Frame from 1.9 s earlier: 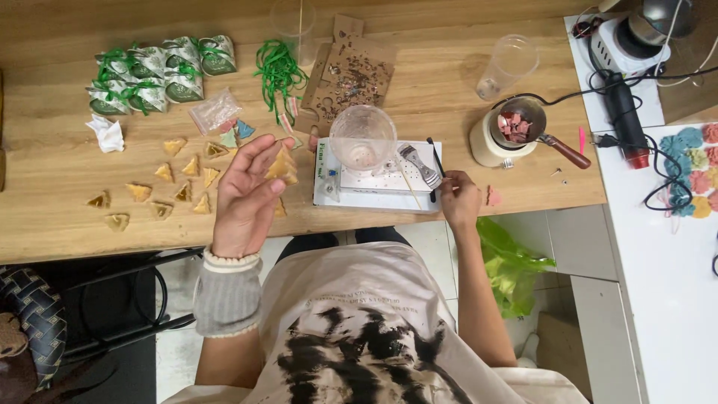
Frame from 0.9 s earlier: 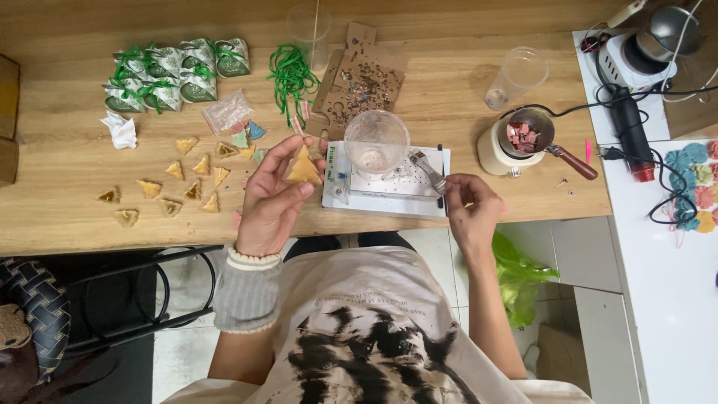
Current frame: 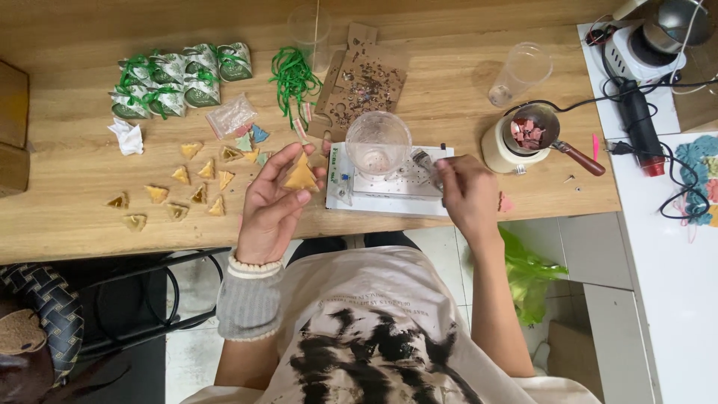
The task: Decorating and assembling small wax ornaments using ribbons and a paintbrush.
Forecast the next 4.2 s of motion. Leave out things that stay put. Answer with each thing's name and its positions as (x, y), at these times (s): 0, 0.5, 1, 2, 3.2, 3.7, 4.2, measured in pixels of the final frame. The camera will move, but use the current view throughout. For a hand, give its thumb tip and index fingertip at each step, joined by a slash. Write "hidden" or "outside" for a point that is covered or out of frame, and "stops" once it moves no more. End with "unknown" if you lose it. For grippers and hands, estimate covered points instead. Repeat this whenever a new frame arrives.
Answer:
yellow tree-shaped wax ornament: (301, 174) (334, 170) (359, 164) (354, 164) (355, 163) (362, 160) (363, 146)
long thin wooden stick: hidden (505, 218) (491, 214) (486, 205) (491, 203) (512, 177) (505, 164)
left hand: (308, 198)/(300, 147) (332, 194)/(336, 140) (357, 188)/(362, 136) (351, 186)/(354, 138) (352, 187)/(355, 138) (368, 186)/(362, 126) (381, 175)/(366, 113)
right hand: (442, 164)/(444, 169) (529, 184)/(527, 191) (517, 169)/(513, 183) (519, 171)/(513, 173) (513, 170)/(511, 175) (562, 172)/(522, 178) (463, 151)/(478, 143)

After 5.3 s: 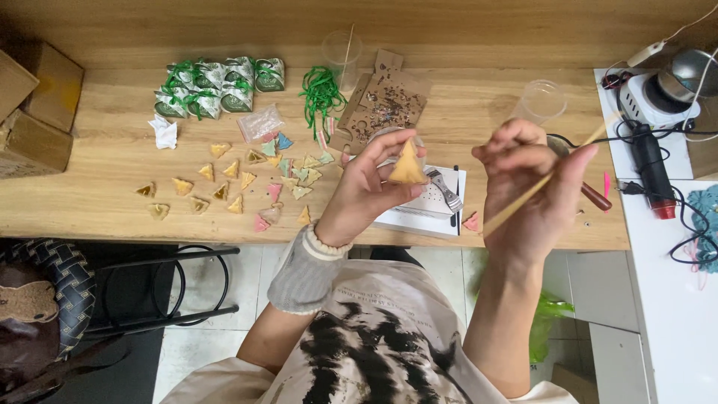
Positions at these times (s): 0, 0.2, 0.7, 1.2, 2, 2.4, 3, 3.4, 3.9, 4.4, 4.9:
yellow tree-shaped wax ornament: (407, 166) (406, 166) (404, 164) (398, 166) (402, 165) (393, 165) (395, 168) (395, 169) (397, 168) (394, 165) (393, 161)
long thin wooden stick: (546, 180) (555, 175) (483, 205) (473, 218) (485, 194) (487, 196) (478, 199) (477, 201) (498, 196) (485, 198) (499, 197)
left hand: (417, 191)/(412, 132) (417, 192)/(411, 135) (419, 188)/(399, 137) (415, 188)/(398, 135) (416, 186)/(401, 134) (407, 188)/(392, 138) (411, 190)/(391, 138) (411, 191)/(396, 139) (415, 186)/(395, 138) (416, 182)/(391, 137) (414, 174)/(386, 131)
right hand: (589, 160)/(511, 188) (547, 159)/(490, 166) (432, 169)/(437, 170) (423, 177)/(427, 182) (434, 169)/(438, 162) (422, 169)/(425, 168) (424, 167)/(434, 169) (423, 165)/(433, 168) (437, 169)/(445, 170) (433, 167)/(439, 171) (425, 165)/(430, 164)

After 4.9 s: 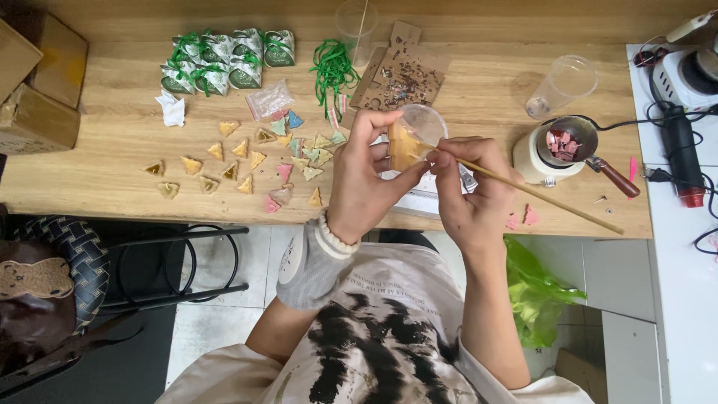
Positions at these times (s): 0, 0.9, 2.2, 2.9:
long thin wooden stick: (518, 187) (509, 193) (519, 207) (511, 201)
left hand: (427, 161)/(398, 115) (436, 174)/(412, 125) (429, 178)/(414, 120) (430, 174)/(414, 120)
right hand: (440, 152)/(444, 151) (440, 150)/(448, 154) (431, 168)/(441, 168) (430, 165)/(439, 166)

